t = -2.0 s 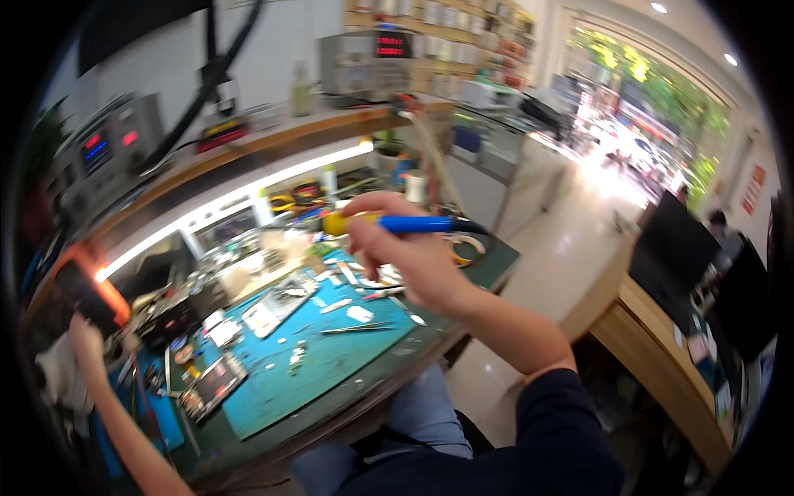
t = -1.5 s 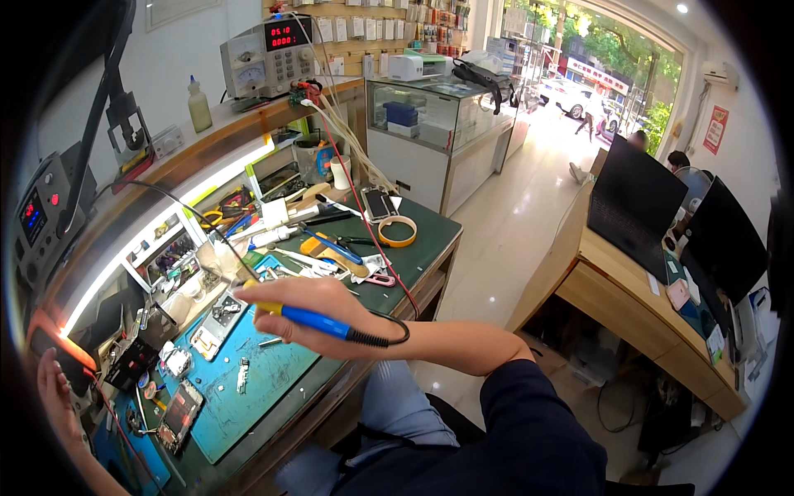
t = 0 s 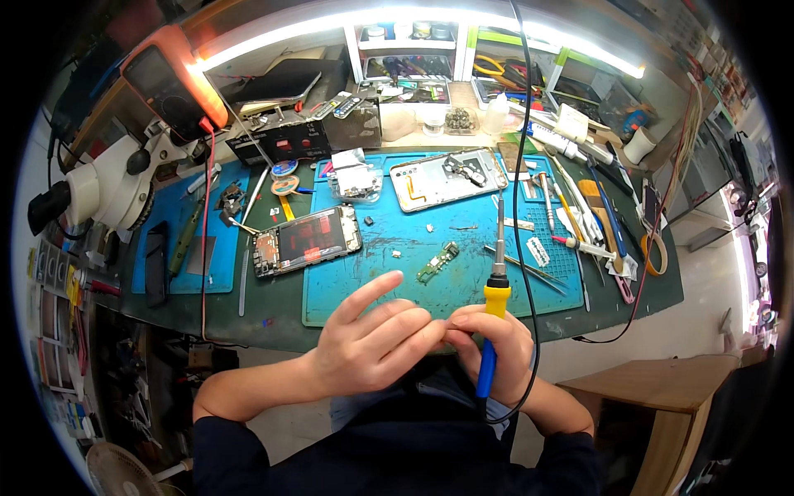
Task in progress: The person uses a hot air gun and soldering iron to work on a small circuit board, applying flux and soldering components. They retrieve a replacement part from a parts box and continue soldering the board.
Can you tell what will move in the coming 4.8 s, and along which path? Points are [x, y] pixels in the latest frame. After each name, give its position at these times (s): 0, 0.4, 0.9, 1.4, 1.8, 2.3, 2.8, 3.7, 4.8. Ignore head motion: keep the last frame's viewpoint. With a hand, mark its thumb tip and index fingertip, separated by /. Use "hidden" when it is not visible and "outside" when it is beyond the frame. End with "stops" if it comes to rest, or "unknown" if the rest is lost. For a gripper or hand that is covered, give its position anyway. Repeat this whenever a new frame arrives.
blue and yellow soldering iron: [495, 304] [522, 293] [532, 292] stops
thin solder wire: [261, 149] [272, 154] [282, 165] [286, 176] [286, 181] [288, 184] [288, 184] hidden [288, 185]
left hand: [427, 333]/[433, 328] [403, 290]/[412, 277] [413, 276]/[421, 264] [411, 276]/[423, 263] [416, 282]/[421, 270] stops
right hand: [441, 335]/[459, 317] [491, 355]/[503, 278] [517, 312]/[522, 281] [525, 285]/[520, 281] [517, 294]/[516, 281] stops

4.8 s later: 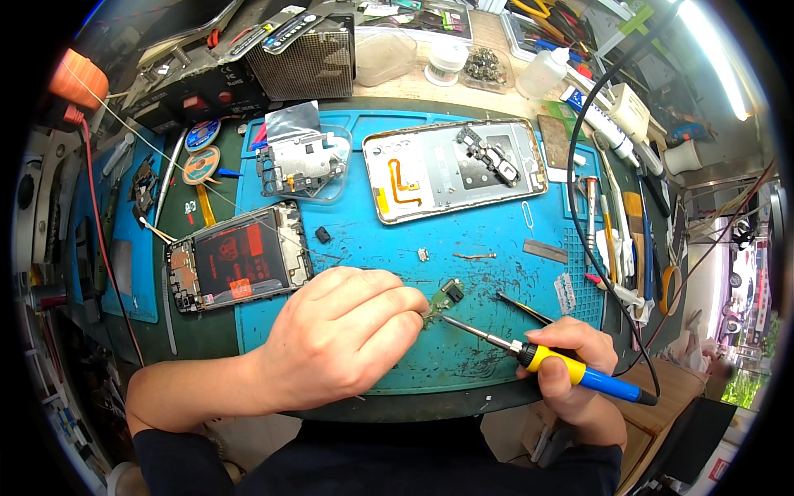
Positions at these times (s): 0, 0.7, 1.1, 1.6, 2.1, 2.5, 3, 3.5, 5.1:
blue and yellow soldering iron: [547, 361] [545, 362] [544, 361] [554, 360] [530, 406] [506, 419] [503, 418] [503, 417] [560, 390]
thin solder wire: [196, 177] [196, 177] [197, 177] [197, 177] [200, 179] [202, 181] [204, 180] hidden [159, 168]
right hand: [536, 371]/[529, 337] [531, 374]/[527, 339] [526, 371]/[527, 339] [530, 373]/[537, 336] [497, 403]/[527, 386] [483, 419]/[499, 396] [478, 414]/[490, 391] [477, 415]/[490, 389] [499, 397]/[571, 380]

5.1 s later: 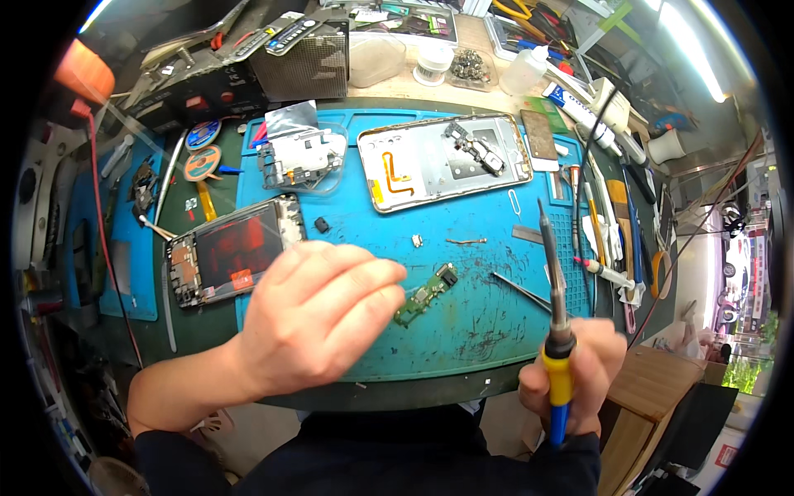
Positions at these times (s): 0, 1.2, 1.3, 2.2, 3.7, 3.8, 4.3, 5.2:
blue and yellow soldering iron: [557, 362] [546, 183] [539, 171] [496, 209] [500, 222] [499, 220] [509, 225] [481, 246]
small green circuit board: [426, 294] [456, 193] [445, 173] [412, 232] [411, 239] [410, 238] [417, 255] [403, 264]
left hand: [378, 308]/[389, 300] [357, 214]/[366, 195] [361, 227]/[375, 200] [369, 254]/[373, 224] [386, 262]/[390, 227] [386, 265]/[391, 232] [389, 275]/[397, 247] [379, 263]/[387, 244]
right hand: [498, 376]/[567, 348] [479, 225]/[504, 150] [464, 214]/[495, 136] [423, 262]/[452, 195] [420, 267]/[455, 200] [420, 268]/[457, 201] [421, 283]/[463, 216] [411, 313]/[423, 238]

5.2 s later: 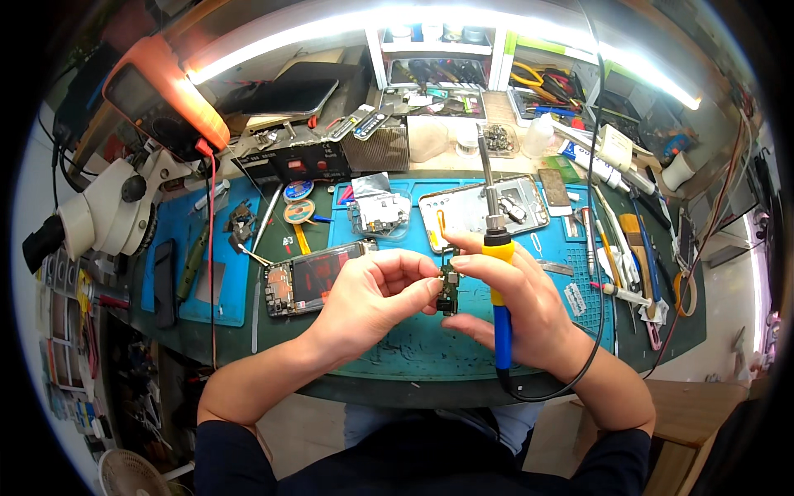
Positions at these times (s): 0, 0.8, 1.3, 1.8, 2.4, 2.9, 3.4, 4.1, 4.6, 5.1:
blue and yellow soldering iron: [499, 264] [491, 274] [489, 300] [521, 338] [555, 365] [546, 369] [544, 374] stops
small green circuit board: [449, 284] [455, 301] [463, 331] stops
thin solder wire: hidden hidden [261, 224] [274, 227] [268, 237] [270, 238] [271, 239] [272, 239] [274, 241] hidden
left hand: [433, 284]/[439, 274] [429, 295]/[433, 278] [419, 346]/[438, 331] [416, 356]/[449, 334] [416, 359]/[448, 338] unknown
right hand: [455, 321]/[457, 255] [466, 337]/[455, 269] [481, 366]/[458, 301] [494, 379]/[488, 331] [540, 379]/[540, 351] [534, 370]/[531, 354] [531, 376]/[530, 357] stops

